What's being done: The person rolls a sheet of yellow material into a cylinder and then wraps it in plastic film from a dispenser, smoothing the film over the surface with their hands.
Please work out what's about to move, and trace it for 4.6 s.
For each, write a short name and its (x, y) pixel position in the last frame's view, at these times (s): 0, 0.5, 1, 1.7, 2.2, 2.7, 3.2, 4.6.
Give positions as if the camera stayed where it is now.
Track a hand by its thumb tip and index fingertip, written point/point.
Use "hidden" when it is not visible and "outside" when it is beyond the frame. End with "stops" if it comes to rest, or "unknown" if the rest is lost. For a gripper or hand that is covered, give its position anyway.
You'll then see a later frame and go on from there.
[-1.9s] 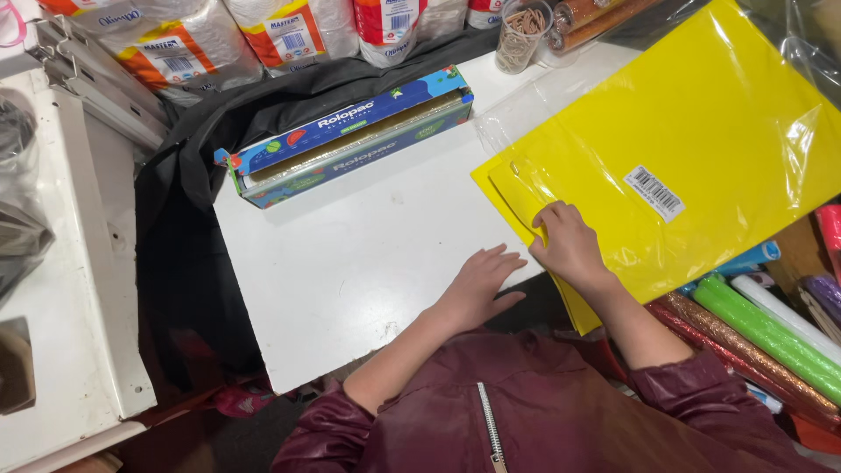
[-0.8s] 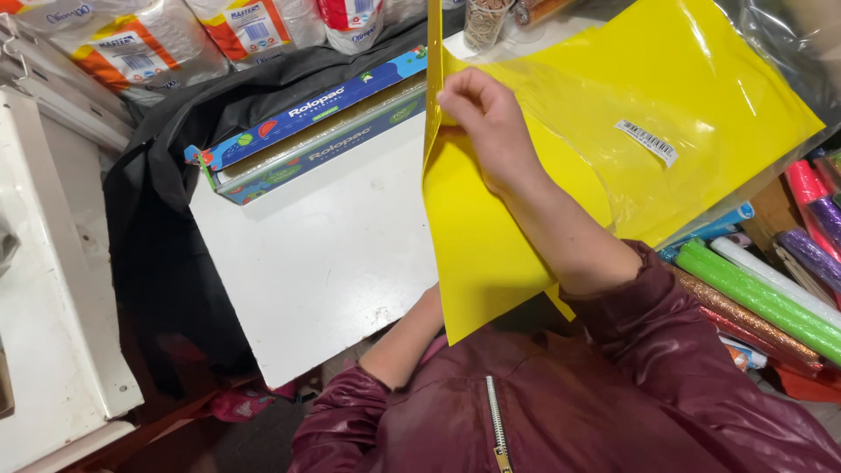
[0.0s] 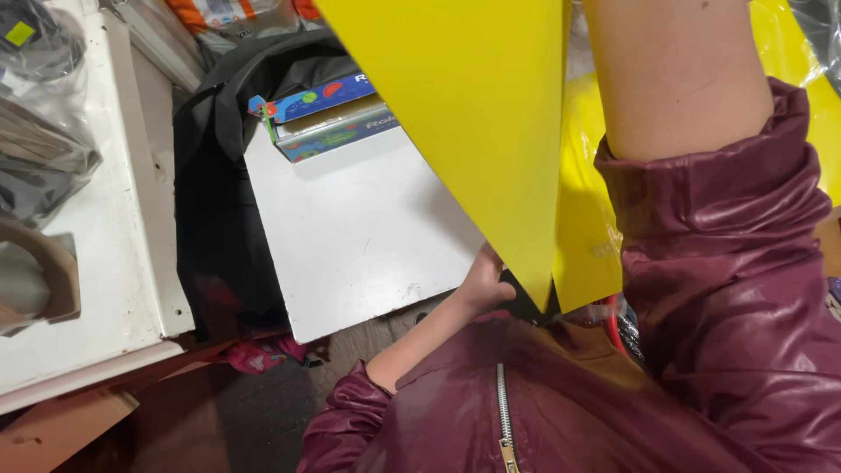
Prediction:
yellow glitter foam sheet: (473, 105) (409, 113) (398, 138) (415, 147) (411, 140) (417, 145) (416, 145) (409, 157)
left hand: (549, 287)/(516, 235) (413, 227)/(392, 212) (360, 221)/(346, 208) (453, 272)/(449, 244) (449, 246)/(455, 235) (455, 259)/(453, 250) (440, 243)/(434, 239) (387, 295)/(387, 273)
right hand: (451, 5)/(446, 4) (502, 36)/(497, 18) (539, 181)/(554, 161) (547, 185)/(554, 175) (576, 177)/(576, 149) (502, 240)/(496, 233) (495, 226)/(503, 222) (519, 238)/(509, 233)

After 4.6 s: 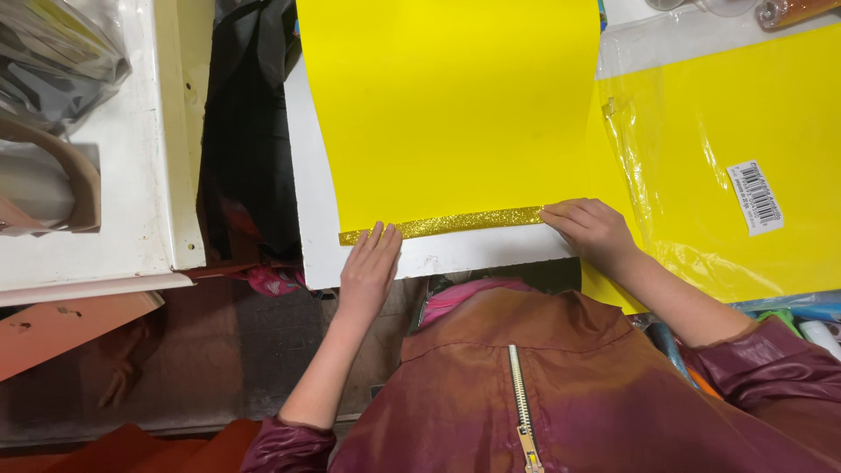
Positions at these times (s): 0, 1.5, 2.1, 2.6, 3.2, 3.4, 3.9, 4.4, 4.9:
yellow glitter foam sheet: (453, 112) (454, 93) (450, 96) (451, 84) (450, 95) (452, 94) (448, 100) (444, 87) (446, 76)
left hand: (399, 255)/(403, 233) (461, 220)/(468, 214) (441, 207)/(432, 212) (417, 186)/(404, 197) (383, 183)/(378, 196) (388, 186)/(381, 194) (365, 224)/(367, 206) (353, 187)/(357, 193) (373, 207)/(353, 191)
right hand: (553, 226)/(542, 217) (517, 224)/(514, 200) (513, 185)/(518, 198) (505, 182)/(520, 179) (516, 185)/(524, 177) (528, 205)/(531, 184) (540, 190)/(539, 186) (538, 157)/(542, 150) (544, 170)/(543, 158)

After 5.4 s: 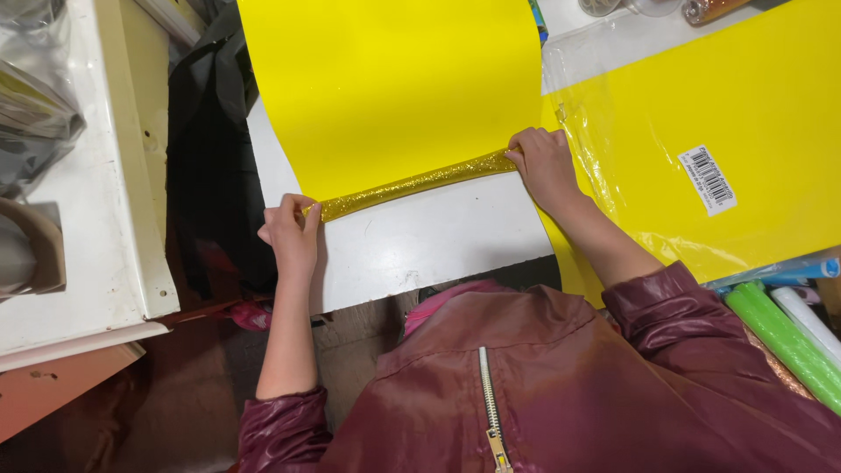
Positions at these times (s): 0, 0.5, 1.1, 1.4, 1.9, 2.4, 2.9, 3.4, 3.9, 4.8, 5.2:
yellow glitter foam sheet: (405, 99) (405, 96) (405, 88) (414, 91) (414, 99) (415, 105) (420, 112) (411, 119) (411, 104) (413, 128) (411, 128)
left hand: (317, 205)/(313, 205) (327, 212)/(319, 208) (335, 206)/(317, 186) (318, 205)/(315, 192) (333, 221)/(324, 209) (324, 223)/(320, 209) (351, 224)/(341, 206) (341, 228)/(342, 195) (369, 209)/(368, 193) (389, 218)/(383, 200) (386, 197)/(384, 184)
right hand: (504, 150)/(511, 147) (517, 152)/(516, 147) (509, 148)/(515, 132) (526, 146)/(533, 138) (531, 159)/(539, 153) (537, 164)/(541, 152) (535, 150)/(542, 143) (514, 176)/(516, 161) (509, 175)/(513, 153) (499, 163)/(509, 148) (494, 140)/(500, 127)

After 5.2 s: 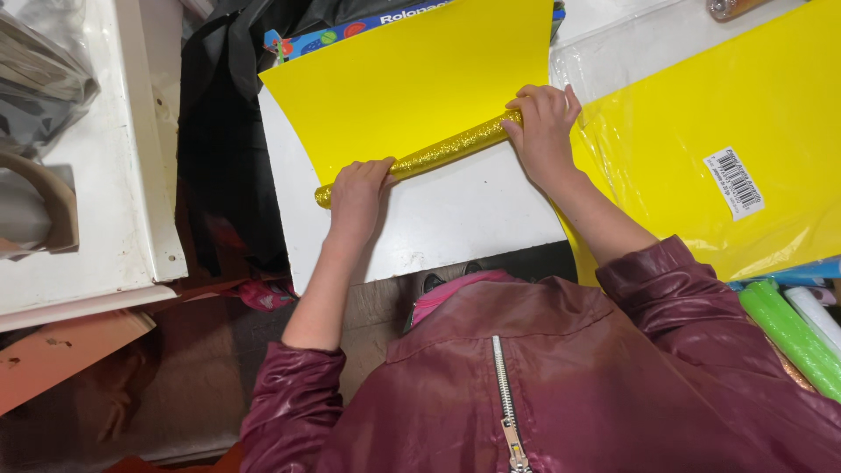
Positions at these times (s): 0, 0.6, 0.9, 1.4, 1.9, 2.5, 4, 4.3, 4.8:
yellow glitter foam sheet: (420, 105) (428, 110) (431, 114) (435, 121) (431, 122) (433, 129) (568, 118) (555, 127) (558, 137)
left hand: (393, 176)/(391, 163) (402, 167)/(392, 145) (412, 173)/(408, 144) (404, 152)/(404, 140) (410, 149)/(402, 129) (401, 153)/(400, 131) (483, 38)/(492, 25) (565, 12)/(567, 9) (552, 16)/(553, 24)
right hand: (505, 121)/(511, 107) (473, 151)/(486, 103) (480, 138)/(491, 119) (476, 136)/(475, 112) (468, 128)/(474, 100) (478, 132)/(481, 110) (582, 131)/(554, 106) (592, 131)/(555, 104) (580, 151)/(547, 122)

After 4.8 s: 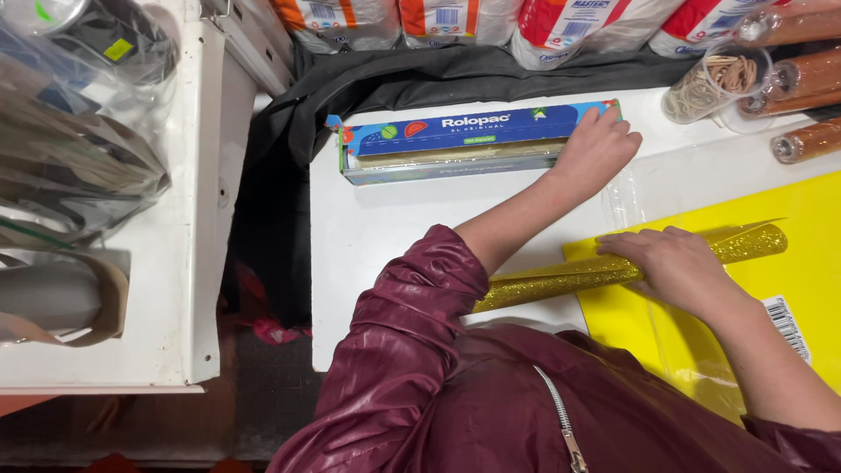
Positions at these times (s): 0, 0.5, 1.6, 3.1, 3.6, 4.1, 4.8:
yellow glitter foam sheet: (611, 267) (622, 257) (594, 137) (628, 105) (639, 99) (662, 102) (698, 94)
clear plastic cling film: hidden hidden hidden (480, 151) (480, 146) (481, 134) (499, 96)
left hand: (621, 144)/(621, 152) (542, 157)/(543, 154) (353, 169)/(353, 165) (359, 157)/(365, 142) (355, 155)/(359, 131) (349, 137)/(348, 117) (335, 79)/(325, 56)
right hand: (632, 285)/(602, 249) (636, 273)/(605, 238) (631, 181)/(615, 161) (595, 131)/(607, 126) (600, 124)/(618, 113) (615, 112)/(630, 103) (671, 55)/(694, 51)

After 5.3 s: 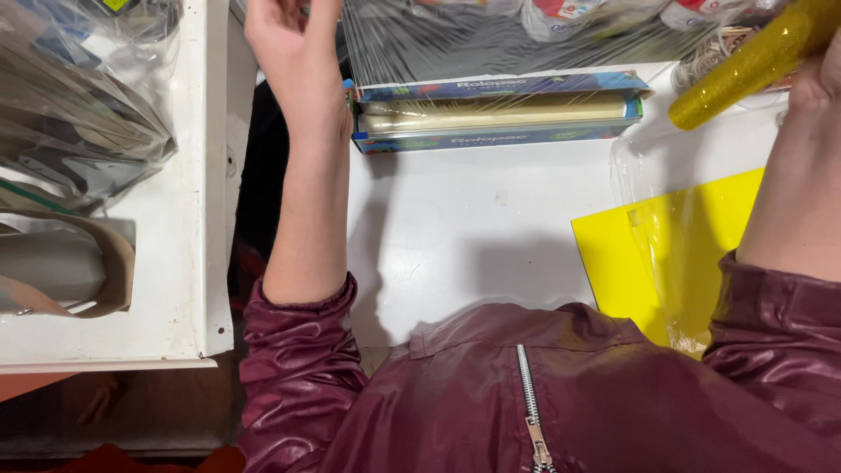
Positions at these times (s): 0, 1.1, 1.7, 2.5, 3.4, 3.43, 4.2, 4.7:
yellow glitter foam sheet: (769, 55) (693, 235) (542, 223) (547, 211) stops
clear plastic cling film: (526, 39) (503, 218) (495, 192) (502, 183) (509, 180) stops
left hand: (340, 5)/(318, 2) (380, 275)/(386, 264) (381, 265)/(385, 258) (411, 259)/(414, 253) (448, 243)/(457, 235) (448, 242)/(456, 235) (466, 240)/(463, 232) (499, 226)/(505, 221)
right hand: (819, 33)/(830, 34) (684, 313)/(747, 269) (541, 241)/(544, 209) (540, 224)/(543, 196) (544, 225)/(545, 197) (544, 225)/(545, 197) (549, 221)/(557, 195) (550, 221)/(561, 218)

